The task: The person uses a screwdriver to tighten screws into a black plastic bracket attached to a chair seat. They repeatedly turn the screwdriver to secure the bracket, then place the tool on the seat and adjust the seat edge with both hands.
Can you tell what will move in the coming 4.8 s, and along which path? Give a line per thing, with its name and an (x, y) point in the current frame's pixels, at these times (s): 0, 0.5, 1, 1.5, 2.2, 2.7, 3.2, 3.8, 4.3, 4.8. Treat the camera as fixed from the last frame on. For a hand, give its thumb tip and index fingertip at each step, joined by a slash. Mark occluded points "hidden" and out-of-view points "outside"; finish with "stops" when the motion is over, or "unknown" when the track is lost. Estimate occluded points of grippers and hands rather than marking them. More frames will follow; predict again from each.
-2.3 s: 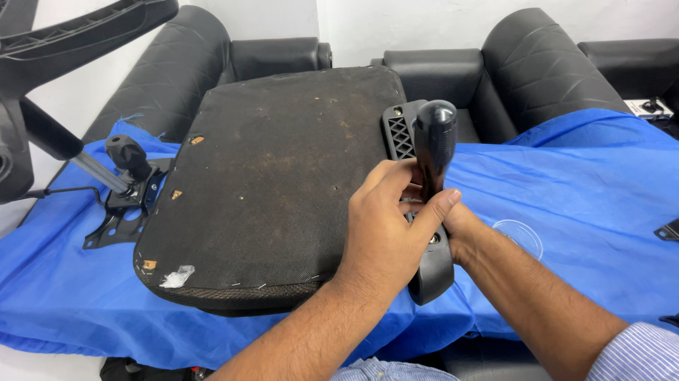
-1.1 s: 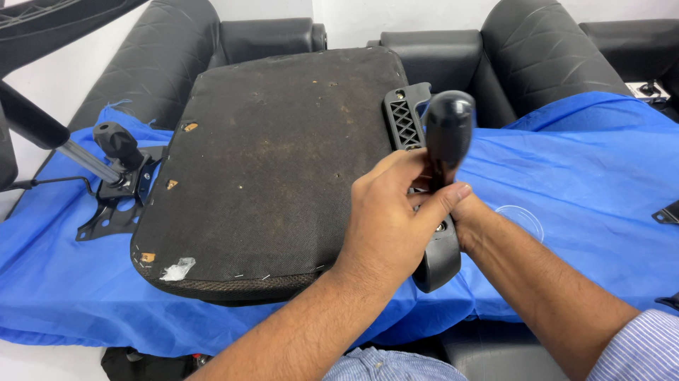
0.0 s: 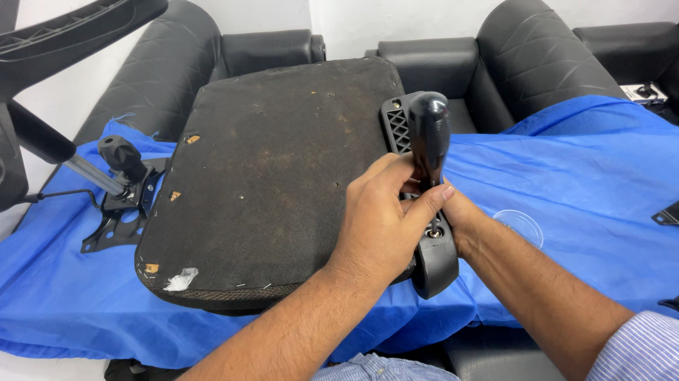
black-handled screwdriver: (430, 150) (431, 145) (423, 148) (426, 135) (428, 140) (457, 138) (442, 128) (460, 121) (452, 126) (436, 130)
left hand: (449, 188)/(434, 174) (452, 179)/(433, 160) (455, 182)/(432, 172) (443, 173)/(434, 151) (457, 173)/(430, 148) (454, 183)/(441, 138) (481, 135)/(457, 151) (490, 139)/(467, 175) (494, 134)/(461, 152) (479, 123)/(456, 176)
right hand: (411, 169)/(394, 185) (408, 174)/(394, 189) (411, 158)/(396, 178) (413, 162)/(397, 187) (414, 170)/(395, 182) (412, 182)/(403, 199) (408, 162)/(401, 188) (406, 174)/(394, 192) (406, 166)/(396, 181) (402, 171)/(401, 187)

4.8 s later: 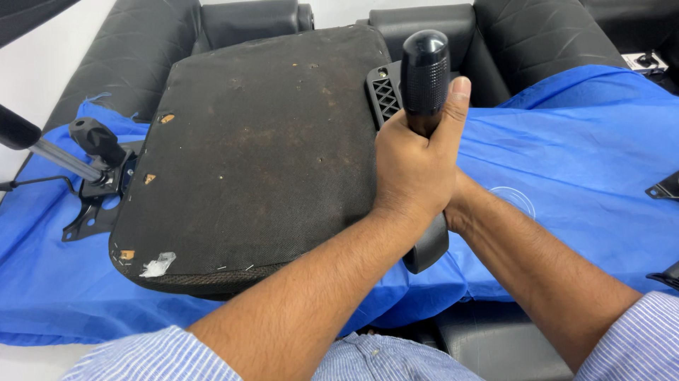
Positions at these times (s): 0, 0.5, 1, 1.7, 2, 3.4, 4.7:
black-handled screwdriver: (424, 102) (467, 81) (407, 92) (447, 80) (439, 83) (450, 98) (345, 95)
left hand: (471, 92)/(447, 152) (498, 111)/(471, 132) (453, 81)/(440, 125) (487, 99)/(456, 132) (476, 89)/(446, 111) (489, 119)/(463, 152) (375, 105)/(372, 134)
right hand: (391, 149)/(390, 166) (393, 148)/(384, 167) (391, 154)/(386, 171) (399, 145)/(384, 165) (396, 152)/(384, 169) (413, 139)/(396, 153) (418, 132)/(392, 166)

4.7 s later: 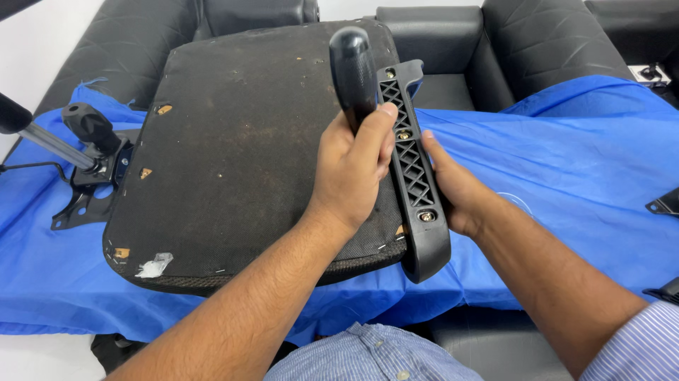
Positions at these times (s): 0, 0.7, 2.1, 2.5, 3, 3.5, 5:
black-handled screwdriver: (360, 97) (347, 102) (415, 139) (558, 76) (506, 76) (491, 57) (470, 56)
left hand: (390, 109)/(385, 139) (369, 101)/(384, 128) (424, 154)/(436, 110) (440, 197)/(442, 187) (460, 216)/(431, 205) (459, 217)/(430, 206) (459, 213)/(425, 205)
right hand: (427, 136)/(398, 169) (410, 231)/(445, 207) (399, 179)/(413, 146) (532, 65)/(525, 66) (464, 84)/(468, 82) (448, 79)/(452, 76) (438, 84)/(433, 68)

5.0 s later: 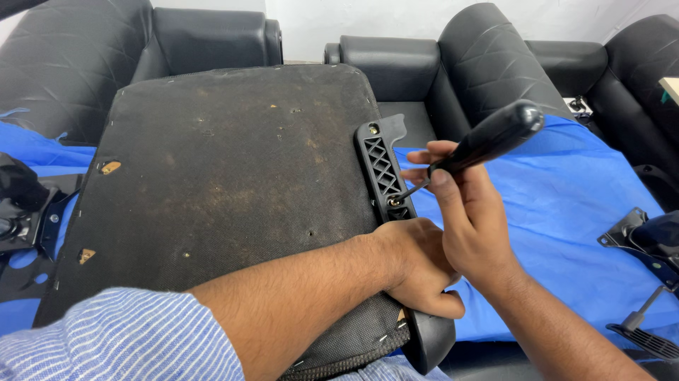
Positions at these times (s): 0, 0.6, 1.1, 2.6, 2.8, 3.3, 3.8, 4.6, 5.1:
black-handled screwdriver: (475, 146) (462, 134) (452, 132) (466, 153) (400, 158) (329, 109) (343, 81) (357, 59) (361, 53)
left hand: (458, 309)/(416, 287) (461, 312)/(428, 281) (457, 309)/(421, 292) (426, 197)/(418, 149) (407, 185)/(396, 151) (370, 128)/(350, 111) (372, 94)/(358, 86) (385, 81)/(369, 84) (388, 79)/(372, 82)
right hand: (440, 173)/(431, 150) (421, 161)/(426, 149) (427, 164)/(416, 148) (424, 179)/(432, 158) (387, 196)/(391, 162) (387, 150)/(369, 180) stops

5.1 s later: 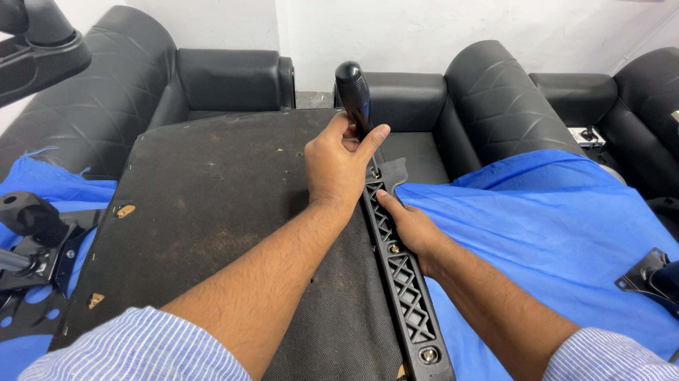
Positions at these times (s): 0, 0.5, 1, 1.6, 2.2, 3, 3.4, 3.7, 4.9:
black-handled screwdriver: (358, 108) (372, 109) (361, 100) (376, 102) (375, 101) (357, 116) (368, 106) (357, 110) (377, 100)
left hand: (384, 131)/(369, 133) (392, 132)/(377, 133) (377, 125)/(363, 113) (394, 127)/(375, 124) (387, 125)/(375, 119) (374, 138)/(362, 130) (386, 130)/(371, 122) (373, 131)/(358, 112) (387, 123)/(376, 111)

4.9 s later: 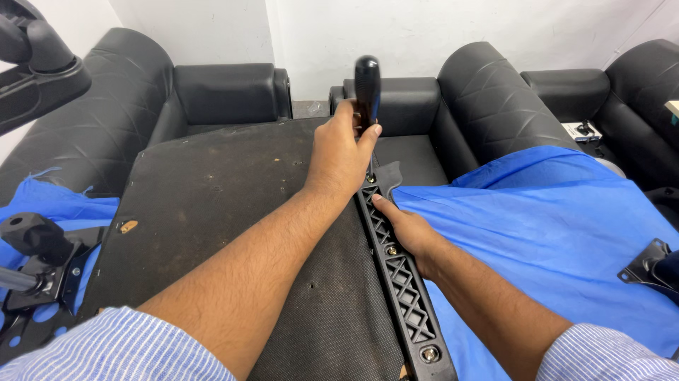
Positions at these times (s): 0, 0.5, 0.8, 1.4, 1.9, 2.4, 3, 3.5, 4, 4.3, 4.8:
black-handled screwdriver: (367, 104) (356, 112) (358, 112) (351, 106) (340, 105) (360, 102) (357, 108) (352, 103) (360, 103) (363, 104) (366, 104)
left hand: (377, 126)/(367, 115) (376, 127)/(361, 127) (375, 132)/(361, 129) (364, 126)/(345, 112) (361, 96)/(355, 106) (385, 93)/(376, 124) (378, 97)/(370, 112) (352, 65)/(367, 91) (350, 68)/(373, 95) (352, 70)/(374, 96) (360, 72)/(376, 104)

